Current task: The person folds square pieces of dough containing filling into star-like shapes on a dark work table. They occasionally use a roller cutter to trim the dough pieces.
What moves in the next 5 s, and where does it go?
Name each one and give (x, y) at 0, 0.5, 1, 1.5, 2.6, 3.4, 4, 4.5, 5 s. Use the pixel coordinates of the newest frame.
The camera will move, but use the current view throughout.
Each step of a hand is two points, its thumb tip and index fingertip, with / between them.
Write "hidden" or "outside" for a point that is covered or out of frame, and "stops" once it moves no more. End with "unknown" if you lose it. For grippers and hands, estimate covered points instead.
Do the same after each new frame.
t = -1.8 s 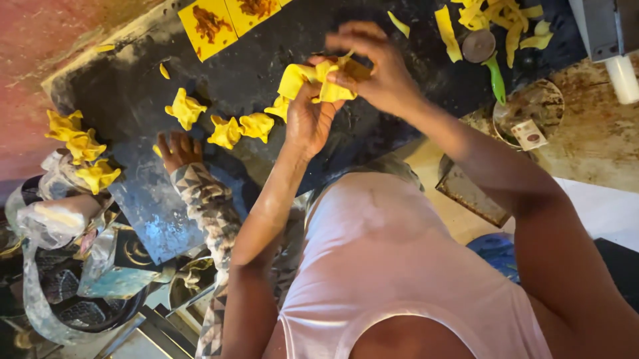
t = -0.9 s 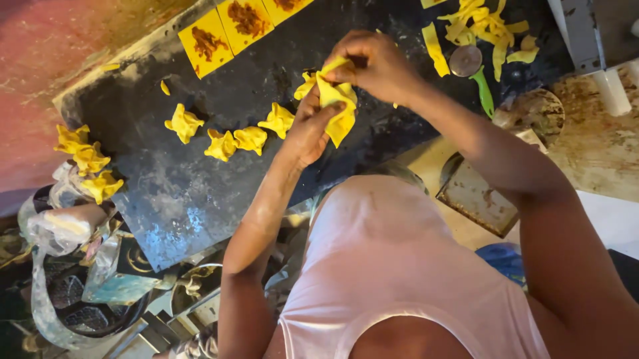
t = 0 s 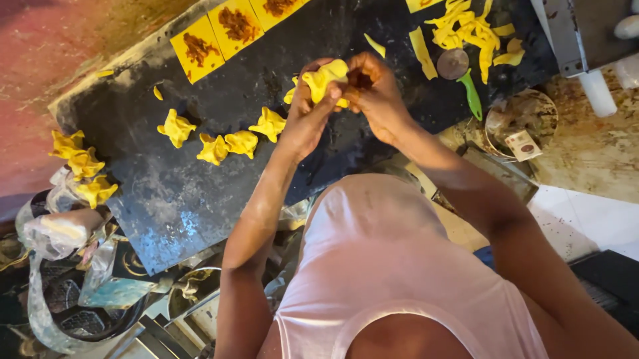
yellow filled dough piece: (326, 81) (324, 74) (330, 68) (341, 69) (291, 86) (179, 169) (180, 160) stops
yellow filled dough piece: (423, 4) (423, 4) (423, 4) (423, 4) (423, 4) hidden hidden outside outside
left hand: (328, 91)/(330, 62) (328, 71)/(326, 55) (331, 74)/(331, 47) (339, 78)/(328, 56) (290, 100)/(280, 75) (175, 167)/(161, 165) (353, 42)/(356, 32) outside outside
right hand: (336, 92)/(349, 75) (350, 78)/(348, 66) (352, 89)/(343, 79) (350, 99)/(354, 74) (316, 102)/(305, 93) (365, 111)/(362, 102) (426, 80)/(428, 73) outside (452, 8)/outside

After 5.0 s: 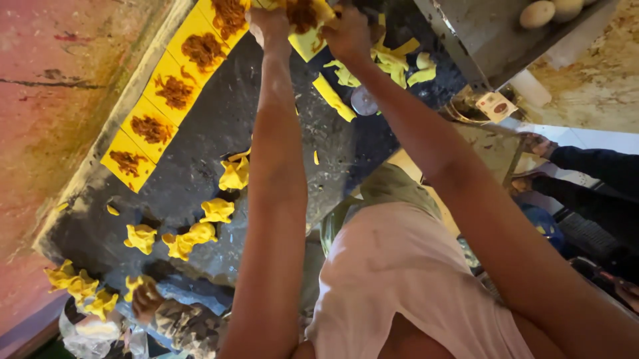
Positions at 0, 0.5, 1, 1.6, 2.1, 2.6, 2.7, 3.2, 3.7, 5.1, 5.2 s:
yellow filled dough piece: (305, 20) (305, 21) (288, 58) (261, 225) (257, 242) (258, 236) (265, 228) (295, 181) (291, 185) (290, 201) (290, 198)
green-handled roller cutter: (366, 101) (366, 101) (366, 101) (366, 101) (366, 101) (366, 101) (366, 101) (363, 111) (296, 160) (370, 119) (368, 115)
left hand: (278, 9)/(267, 9) outside (262, 38)/(265, 24) (237, 189)/(270, 165) (227, 196)/(266, 169) (224, 200)/(264, 170) (233, 194)/(268, 168) (293, 158)/(292, 149) (291, 159)/(293, 149) (295, 168)/(296, 156) (299, 167)/(300, 155)
right hand: (322, 26)/(335, 6) (328, 30)/(334, 8) (317, 42)/(315, 32) (292, 163)/(280, 140) (299, 173)/(277, 173) (299, 174)/(282, 170) (329, 148)/(321, 138) (370, 139)/(375, 123) (321, 173)/(308, 152) (393, 116)/(388, 103) (394, 112)/(389, 97)

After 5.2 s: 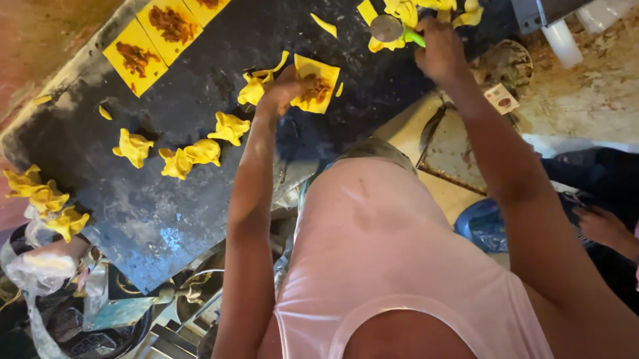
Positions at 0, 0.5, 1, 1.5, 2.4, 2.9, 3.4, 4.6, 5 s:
yellow filled dough piece: (315, 85) (330, 67) (315, 64) (324, 66) (309, 59) (308, 58) (308, 68) (321, 46) (317, 41)
green-handled roller cutter: (401, 32) (354, 18) (318, 18) (339, 36) (421, 39) stops
left hand: (319, 80)/(321, 72) (333, 63)/(332, 56) (326, 57)/(328, 55) (329, 58)/(329, 53) (311, 63)/(314, 54) (282, 51)/(295, 48) (236, 79)/(280, 62) (279, 41)/(298, 21) (252, 41)/outside
right hand: (423, 45)/(423, 25) (350, 37)/(359, 16) (336, 48)/(328, 9) (349, 58)/(347, 30) (379, 9)/(379, 2) (326, 33)/(331, 53) (307, 30)/(315, 41) (351, 31)/(358, 16) (388, 15)/outside

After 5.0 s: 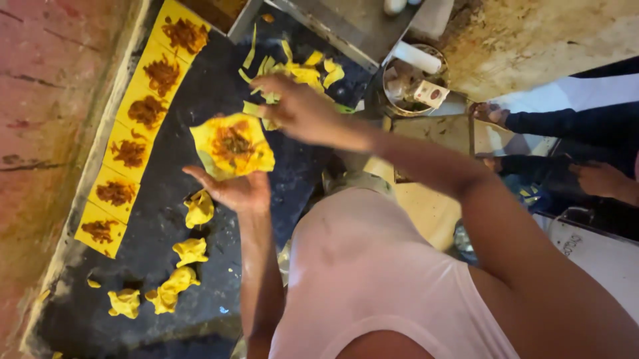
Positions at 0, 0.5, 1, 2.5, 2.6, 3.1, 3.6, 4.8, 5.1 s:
yellow filled dough piece: (234, 146) (226, 167) (242, 159) (218, 221) (216, 218) (212, 212) (221, 222) (187, 227) (197, 224)
left hand: (181, 171)/(205, 123) (167, 184)/(204, 140) (179, 185)/(210, 149) (188, 262)/(179, 236) (185, 268)/(167, 237) (183, 259)/(169, 239) (186, 262)/(173, 240) (142, 279)/(137, 261) (156, 281)/(143, 275)
right hand: (276, 107)/(261, 83) outside (242, 169)/(218, 153) (197, 255)/(174, 245) (192, 262)/(169, 238) (187, 247)/(185, 241) (186, 255)/(171, 251) (169, 274)/(153, 265) (164, 262)/(142, 255)

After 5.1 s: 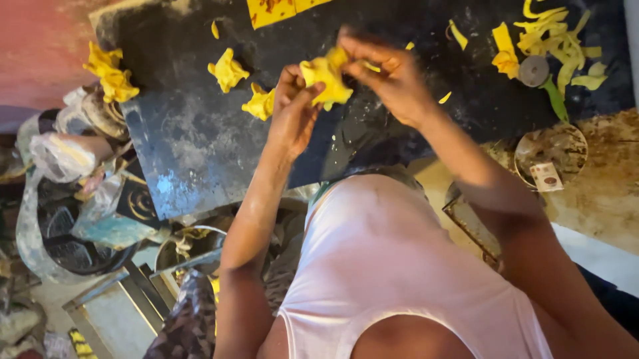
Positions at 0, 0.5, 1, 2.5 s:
yellow filled dough piece: (326, 80) (320, 73) (317, 79) (171, 121)
left hand: (317, 85)/(307, 70) (321, 83)/(319, 61) (312, 85)/(305, 59) outside
right hand: (348, 76)/(342, 51) (345, 86)/(340, 61) (346, 82)/(334, 63) (405, 137)/(408, 122)

